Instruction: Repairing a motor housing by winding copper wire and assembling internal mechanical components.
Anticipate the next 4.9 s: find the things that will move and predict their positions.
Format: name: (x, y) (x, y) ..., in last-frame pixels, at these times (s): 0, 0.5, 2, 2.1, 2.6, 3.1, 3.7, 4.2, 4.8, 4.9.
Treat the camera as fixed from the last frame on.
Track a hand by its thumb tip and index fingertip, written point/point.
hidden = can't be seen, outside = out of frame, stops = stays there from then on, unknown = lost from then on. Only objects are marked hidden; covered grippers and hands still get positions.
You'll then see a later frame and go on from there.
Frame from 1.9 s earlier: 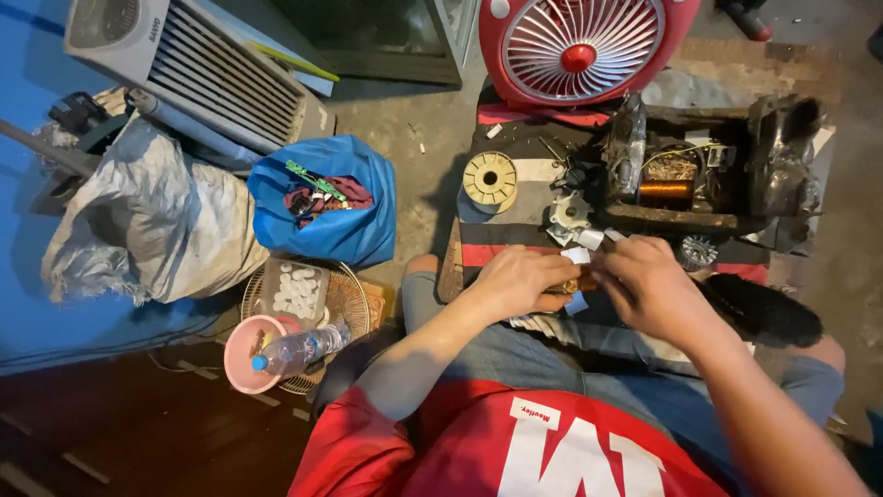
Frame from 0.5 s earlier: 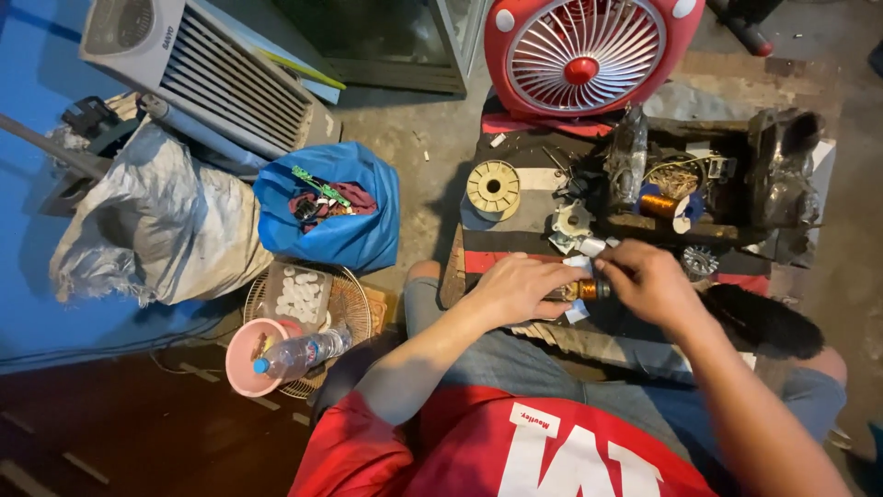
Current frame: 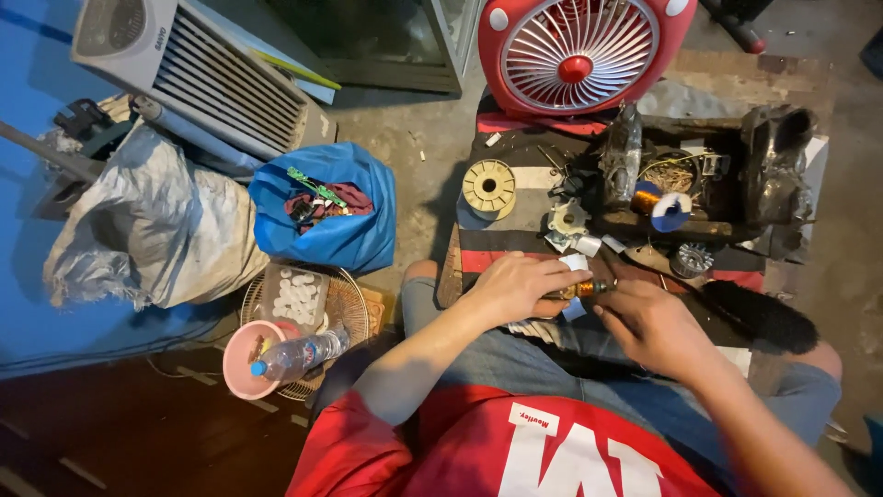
right hand: (602, 317)/(602, 313) (603, 285)/(598, 277) (600, 303)/(604, 306) (585, 320)/(582, 319) (592, 270)/(589, 270) (586, 317)/(582, 319) (602, 258)/(600, 253) (597, 307)/(593, 304) (598, 305)/(603, 299) (593, 293)/(602, 291)

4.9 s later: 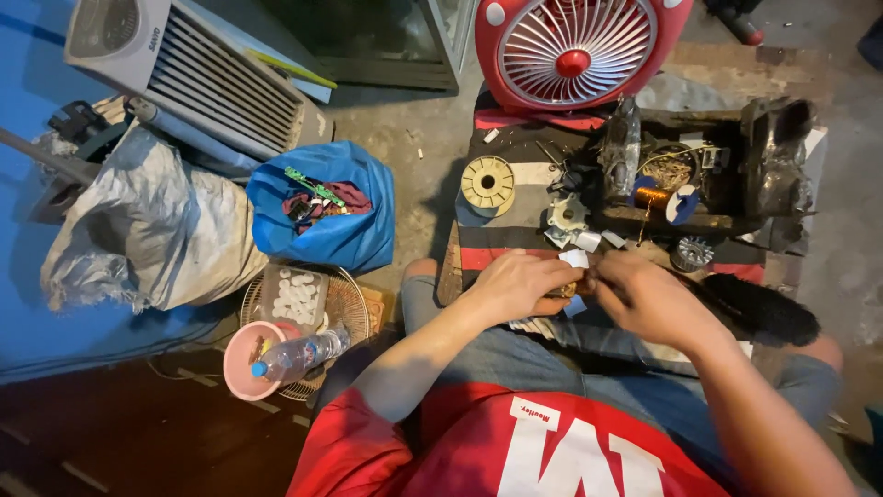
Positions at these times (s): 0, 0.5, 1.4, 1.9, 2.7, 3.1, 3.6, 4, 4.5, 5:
right hand: (591, 289)/(601, 287) (610, 268)/(611, 274) (600, 286)/(600, 286) (594, 319)/(595, 312) (592, 276)/(586, 267) (592, 316)/(591, 304) (597, 271)/(594, 261) (598, 290)/(590, 281) (594, 306)/(591, 296) (599, 269)/(593, 262)

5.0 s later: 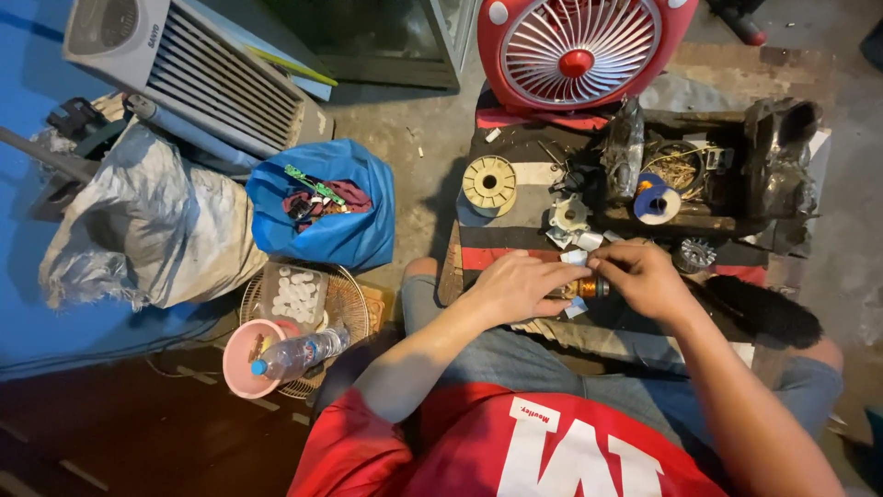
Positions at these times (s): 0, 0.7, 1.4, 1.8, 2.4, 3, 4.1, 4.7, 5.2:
right hand: (597, 269)/(592, 263) (595, 307)/(599, 302) (592, 309)/(590, 311) (591, 300)/(595, 302) (599, 300)/(596, 293) (598, 279)/(600, 274) (591, 267)/(593, 267) (601, 330)/(600, 328) (596, 258)/(593, 251)

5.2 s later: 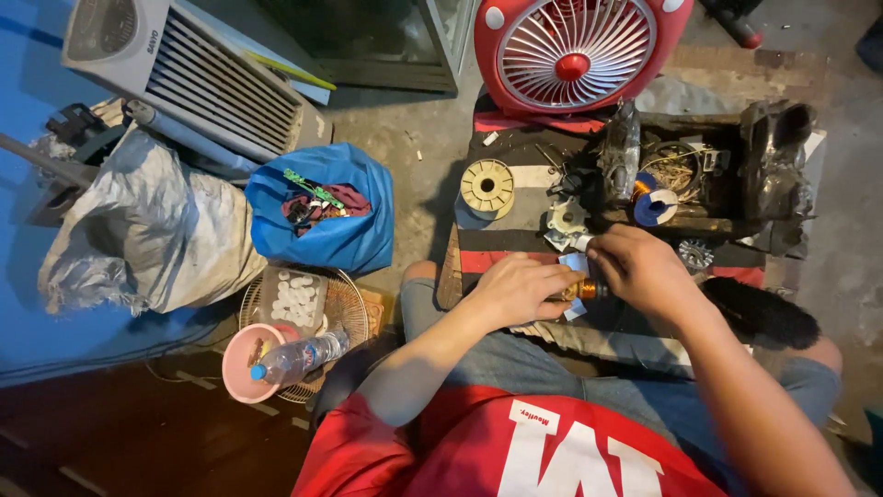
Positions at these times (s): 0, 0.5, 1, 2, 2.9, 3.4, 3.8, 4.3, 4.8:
right hand: (599, 260)/(596, 253) (601, 334)/(602, 330) (599, 262)/(596, 260) (599, 265)/(597, 260) (602, 262)/(597, 258) (585, 327)/(581, 316) (601, 332)/(587, 312) (609, 329)/(596, 313) (612, 313)/(605, 292)

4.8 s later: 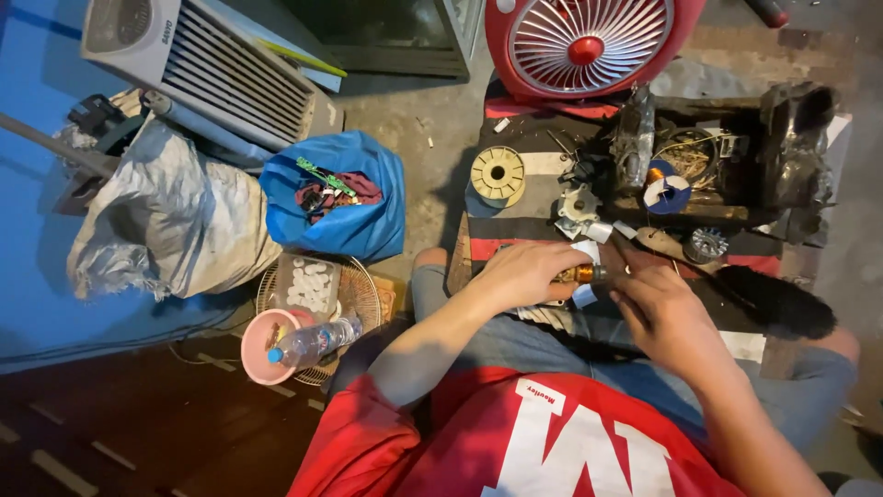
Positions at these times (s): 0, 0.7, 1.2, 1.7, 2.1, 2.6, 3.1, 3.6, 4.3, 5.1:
small motor armature with copper windings: (579, 275) (570, 247) (564, 246) (581, 269) (590, 278) (587, 273) (587, 268) (589, 274) (593, 286) (585, 279)
thin metal rod: (560, 144) (560, 144) (560, 144) (560, 144) (560, 144) (560, 144) (560, 144) (560, 144) (561, 129) (561, 115)
left hand: (569, 289)/(583, 262) (571, 266)/(575, 228) (567, 264)/(570, 228) (580, 284)/(586, 253) (580, 293)/(590, 266) (577, 288)/(584, 266) (576, 284)/(587, 253) (578, 293)/(589, 265) (583, 304)/(587, 279) (577, 297)/(586, 266)
right hand: (619, 304)/(612, 283) (599, 296)/(613, 297) (546, 310)/(559, 260) (580, 322)/(595, 256) (684, 311)/(688, 298) (682, 292)/(686, 283) (702, 305)/(700, 294) (709, 293)/(707, 284) (573, 167)/(569, 159) (563, 158)/(575, 125)

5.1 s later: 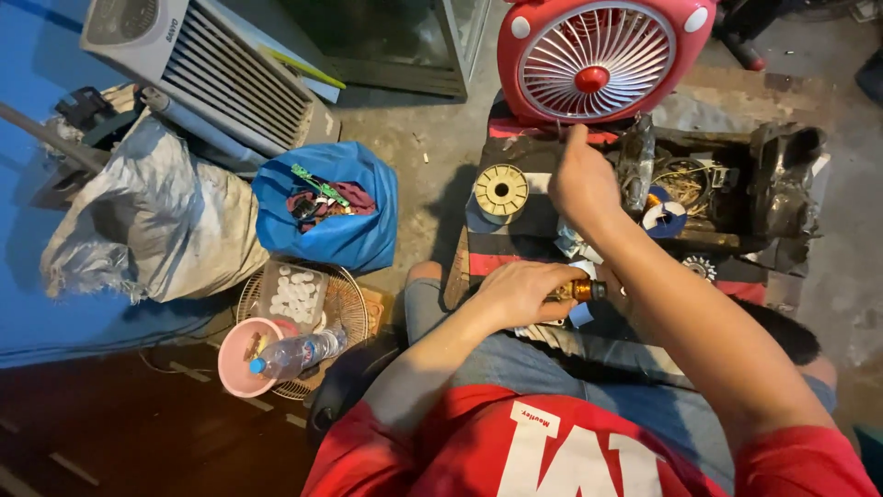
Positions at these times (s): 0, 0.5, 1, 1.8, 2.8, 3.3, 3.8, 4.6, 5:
blue spool of copper wire: (662, 215) (662, 215) (662, 215) (660, 212) (680, 203) (717, 198) (766, 179) (729, 195) (690, 192)
thin metal rod: (560, 130) (681, 263) (709, 250) (672, 216) (707, 215) (750, 219) (807, 178) (767, 200) (728, 195)
right hand: (557, 171)/(570, 140) (715, 288)/(704, 271) (728, 280)/(733, 264) (676, 239)/(681, 218) (710, 227)/(708, 225) (760, 221)/(763, 212) (816, 182)/(814, 176) (782, 207)/(786, 192) (741, 199)/(737, 193)

